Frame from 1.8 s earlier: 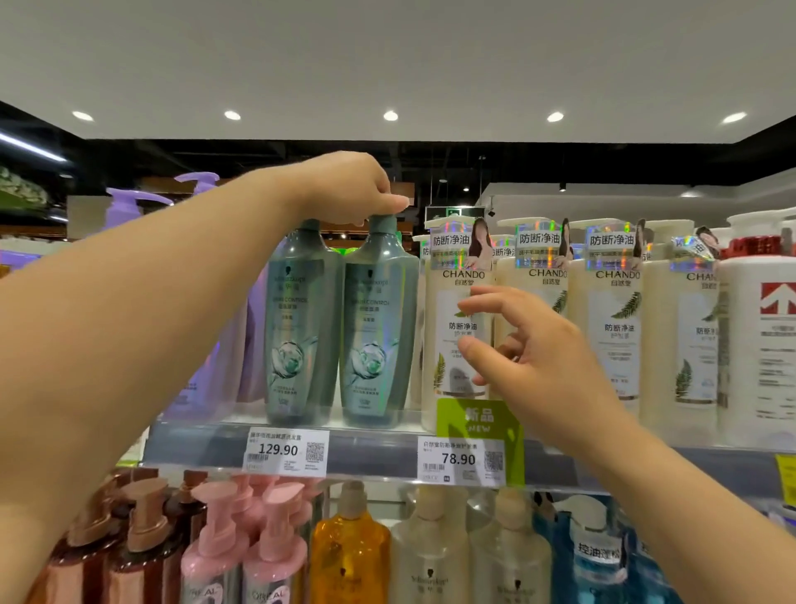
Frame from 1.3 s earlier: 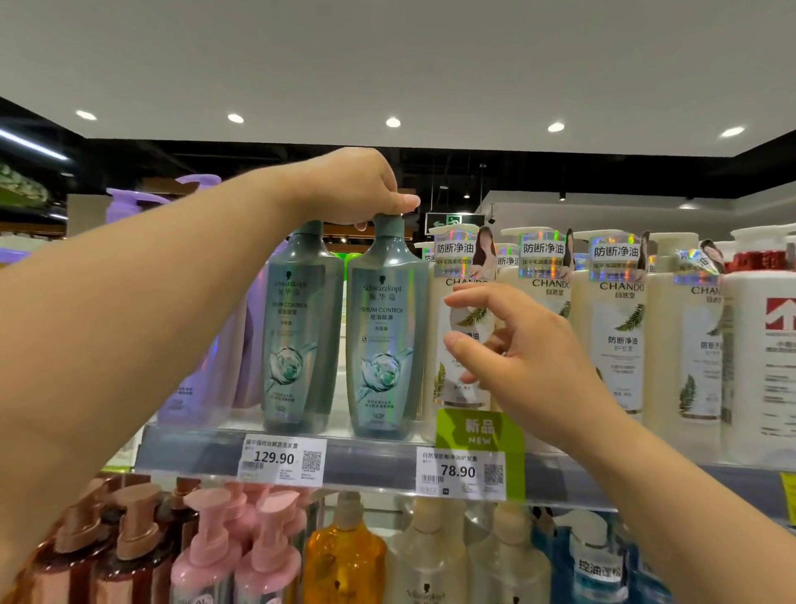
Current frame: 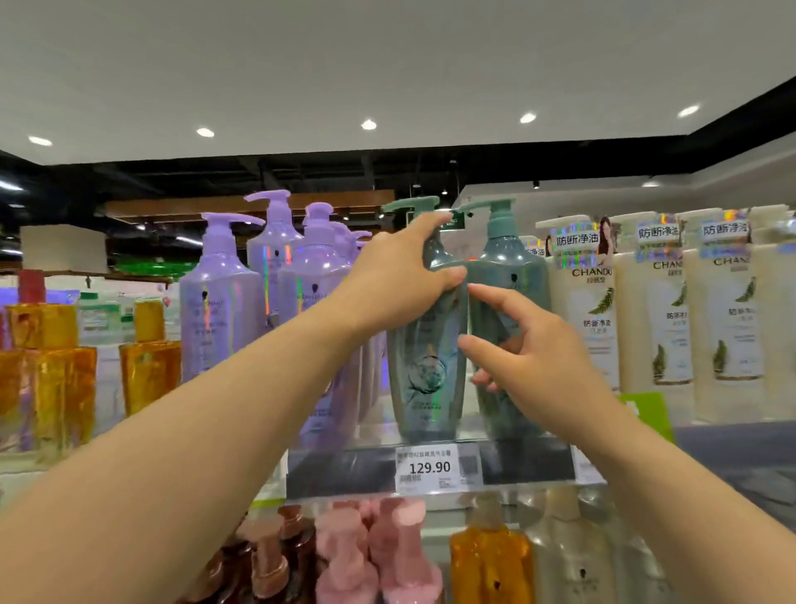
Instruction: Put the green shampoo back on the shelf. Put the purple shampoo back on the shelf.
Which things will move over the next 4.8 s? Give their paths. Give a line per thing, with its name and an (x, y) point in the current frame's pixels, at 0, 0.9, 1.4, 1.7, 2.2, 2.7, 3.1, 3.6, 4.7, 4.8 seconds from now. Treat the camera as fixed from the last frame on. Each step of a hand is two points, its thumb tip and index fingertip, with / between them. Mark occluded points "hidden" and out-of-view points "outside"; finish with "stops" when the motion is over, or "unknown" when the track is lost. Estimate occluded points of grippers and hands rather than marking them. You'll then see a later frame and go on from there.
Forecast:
lavender pump shampoo bottle: (321, 326) (321, 326) (339, 336) (337, 336) (333, 327) stops
lavender pump shampoo bottle: (223, 320) (223, 320) (223, 320) (223, 320) (218, 333) (248, 333) (254, 340) (258, 323) stops
amber hair oil bottle with gold cap: (151, 367) (151, 367) (151, 367) (151, 367) (151, 367) (151, 367) (151, 367) (151, 367) (129, 384) (129, 384)
amber hair oil bottle with gold cap: (60, 389) (60, 389) (60, 389) (60, 389) (60, 389) (60, 389) (60, 389) (60, 389) (85, 388) (88, 387)
left hand: (461, 267)/(450, 206) (327, 275)/(287, 251) (351, 316)/(297, 251) (337, 313)/(293, 245) (248, 293)/(218, 255) (278, 292)/(251, 284) (259, 295)/(213, 258) (15, 303)/(11, 293) (101, 387)/(80, 285) (106, 386)/(80, 282)
right hand: (461, 338)/(461, 281) (423, 316)/(414, 283) (398, 317)/(391, 282) (379, 312)/(373, 277) (353, 313)/(346, 280) (325, 314)/(317, 278) (322, 333)/(311, 299) (125, 364)/(120, 334) (104, 371)/(129, 297) (108, 372)/(132, 292)

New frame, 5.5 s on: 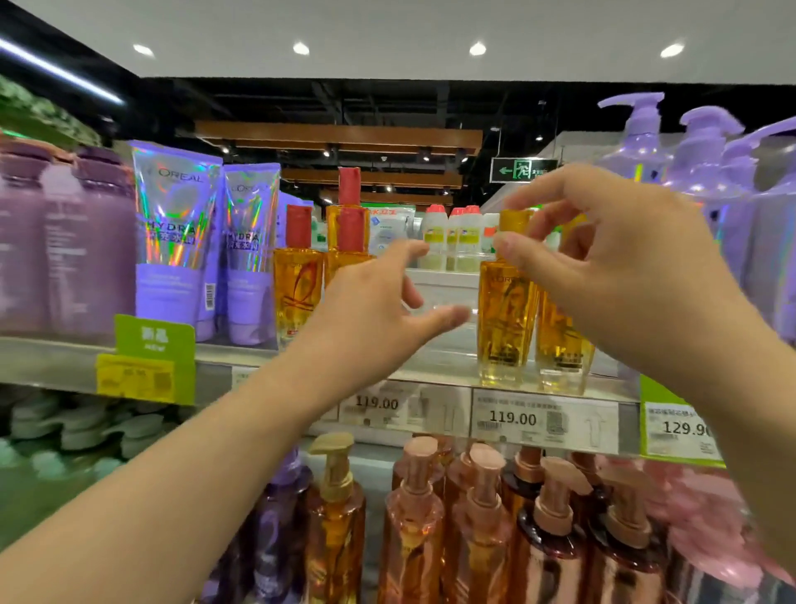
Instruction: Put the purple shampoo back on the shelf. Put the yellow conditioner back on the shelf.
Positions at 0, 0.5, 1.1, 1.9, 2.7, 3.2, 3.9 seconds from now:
amber hair oil bottle with red cap: (351, 274) (351, 274) (371, 289) (368, 299) stops
amber hair oil bottle with red cap: (298, 284) (298, 284) (317, 285) (312, 292) stops
purple L'Oreal conditioner tube: (172, 243) (172, 243) (172, 243) (172, 243) (189, 242) stops
purple L'Oreal conditioner tube: (250, 253) (250, 253) (250, 253) (250, 253) (239, 250) (226, 249) (234, 246)
left hand: (470, 310)/(428, 235) (306, 260)/(275, 218) (326, 272)/(335, 257) (220, 218)/(221, 180) (152, 132)/(153, 153) (154, 128)/(151, 152) (156, 133)/(160, 155)
right hand: (499, 234)/(502, 204) (325, 257)/(376, 213) (341, 263)/(380, 230) (293, 167)/(317, 151) (237, 166)/(245, 170) (228, 156)/(238, 164) (234, 155)/(248, 157)

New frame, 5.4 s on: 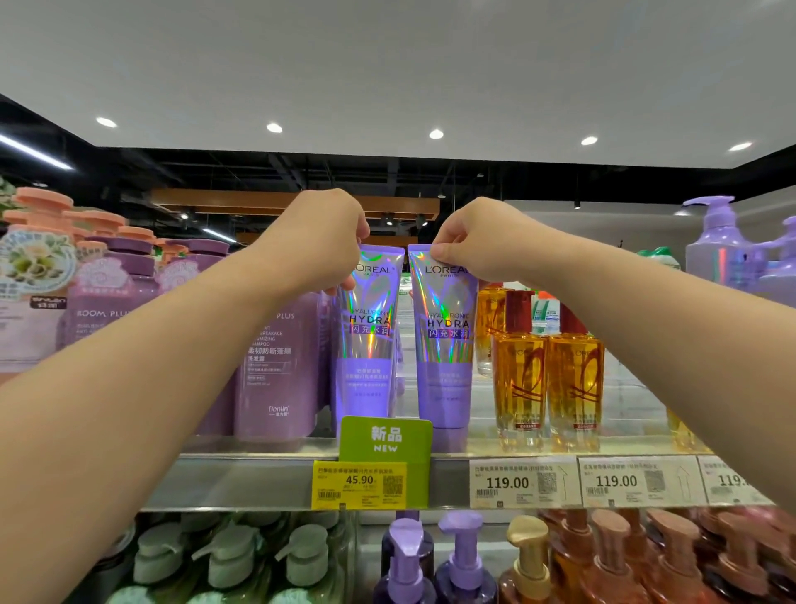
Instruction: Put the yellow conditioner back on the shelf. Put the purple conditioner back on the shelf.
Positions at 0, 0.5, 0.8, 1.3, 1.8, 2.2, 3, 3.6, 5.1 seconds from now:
left hand: (343, 239)/(363, 233) (357, 247)/(360, 244) (368, 241)/(367, 244) (362, 241)/(364, 246) (374, 240)/(365, 255) (331, 208)/(334, 211) (203, 303)/(191, 247) (214, 315)/(202, 252) (148, 323)/(139, 247)
right hand: (427, 243)/(431, 256) (434, 246)/(436, 254) (427, 250)/(430, 257) (425, 246)/(430, 256) (428, 244)/(430, 256) (431, 201)/(426, 208) (250, 293)/(266, 248) (236, 305)/(280, 245) (90, 302)/(147, 280)

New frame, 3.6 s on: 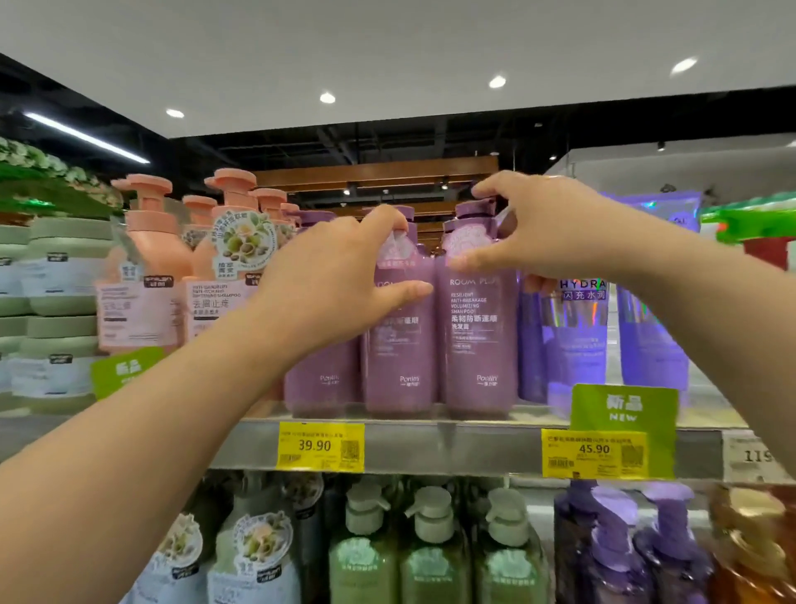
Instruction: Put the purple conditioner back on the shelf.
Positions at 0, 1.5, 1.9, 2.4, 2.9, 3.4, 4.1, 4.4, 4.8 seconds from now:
peach pink pump shampoo bottle: (228, 299) (228, 299) (228, 299) (228, 299) (228, 299) (218, 301) (206, 301) (198, 302) (198, 302)
peach pink pump shampoo bottle: (144, 293) (144, 293) (144, 293) (144, 293) (144, 293) (152, 300) (160, 298) (164, 303) (164, 303)
left hand: (431, 283)/(402, 219) (356, 295)/(334, 219) (353, 298)/(342, 242) (348, 285)/(344, 228) (151, 211)/(157, 177) (171, 278)/(175, 222) (180, 259)/(170, 202) (94, 217)/(115, 169) outside
right hand: (450, 271)/(469, 206) (365, 273)/(381, 249) (366, 293)/(383, 280) (354, 307)/(374, 301) (181, 237)/(212, 200) (159, 254)/(197, 189) (164, 237)/(204, 205) (128, 204)/(173, 169) outside

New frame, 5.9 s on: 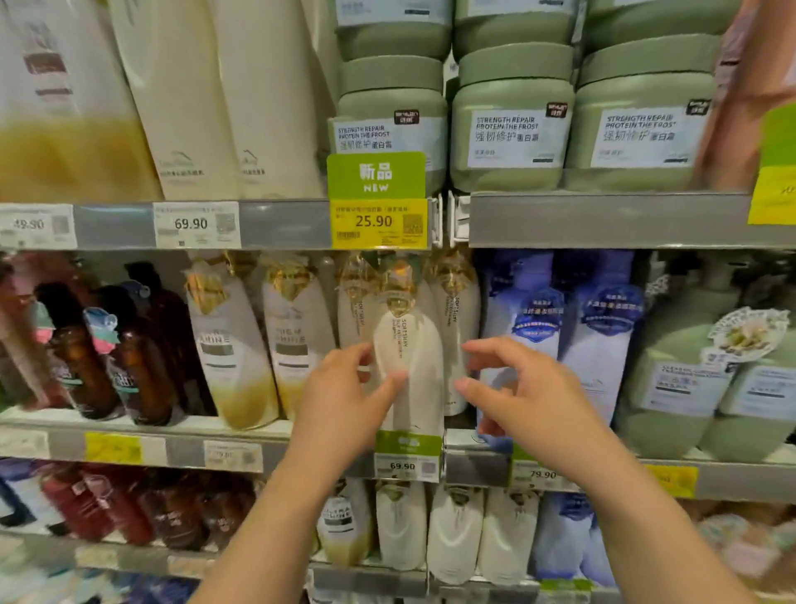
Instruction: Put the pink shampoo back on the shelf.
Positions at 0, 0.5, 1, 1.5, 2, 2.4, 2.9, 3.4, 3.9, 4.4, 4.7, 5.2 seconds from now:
white pump bottle with green collar: (408, 361) (414, 352) (403, 352) (397, 354) (397, 361) (394, 360) (387, 354) (368, 366) (389, 360) (431, 341) (433, 340) (427, 345)
white pump bottle with gold collar: (455, 334) (455, 334) (455, 334) (455, 334) (455, 334) (450, 341) (444, 349) (433, 366) (500, 368) (514, 405) (516, 396) (499, 389)
left hand: (407, 368)/(383, 340) (413, 368)/(395, 355) (402, 372)/(393, 363) (398, 371)/(384, 374) (401, 344)/(357, 290) (426, 319)/(377, 307) (399, 324)/(354, 304) (386, 341)/(337, 318) (416, 335)/(375, 312) (454, 305)/(414, 295) (450, 300)/(419, 265) (457, 307)/(410, 271)
right hand: (455, 378)/(458, 349) (414, 374)/(435, 349) (412, 353)/(424, 360) (406, 352)/(419, 367) (455, 285)/(480, 272) (442, 287)/(446, 281) (438, 293)/(438, 299) (398, 352)/(434, 308) (483, 342)/(540, 296) (508, 363)/(543, 309) (495, 355)/(525, 297) (487, 341)/(514, 292)

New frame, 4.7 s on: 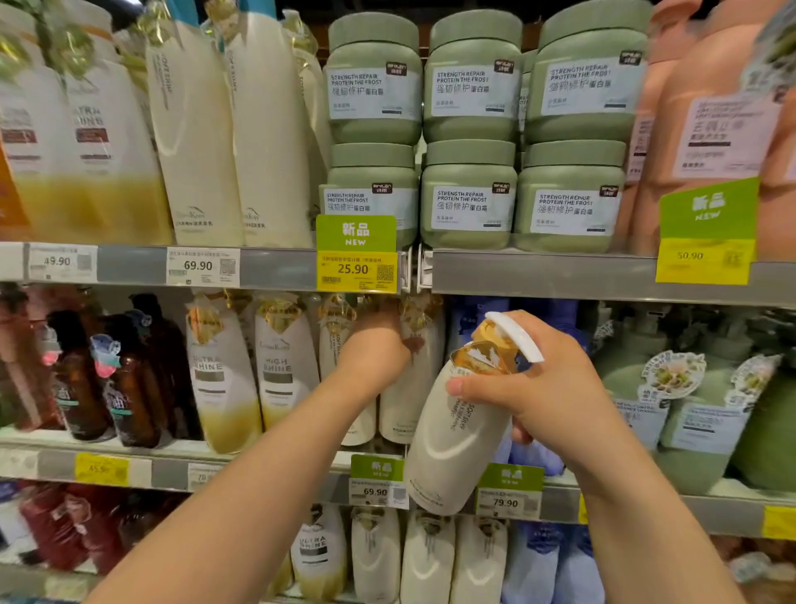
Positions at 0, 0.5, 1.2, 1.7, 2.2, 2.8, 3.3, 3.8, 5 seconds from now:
white pump bottle with green collar: (408, 374) (402, 378) (381, 383) (336, 383) (315, 387) (311, 389) (313, 385) (315, 384) (323, 381)
white pump bottle with gold collar: (463, 421) (449, 414) (442, 401) (421, 388) (396, 381) (412, 376) (403, 367) stops
left hand: (423, 337)/(397, 305) (428, 344)/(389, 310) (411, 366)/(362, 314) (360, 368)/(321, 322) (341, 368)/(302, 320) (338, 370)/(298, 317) (339, 368)/(291, 303) (335, 372)/(287, 303) (338, 387)/(305, 318)
right hand: (445, 385)/(470, 338) (438, 373)/(461, 333) (430, 353)/(457, 305) (397, 369)/(425, 331) (373, 347)/(397, 328) (418, 340)/(434, 325) (308, 411)/(332, 362) (312, 409)/(332, 354) (326, 411)/(339, 350)

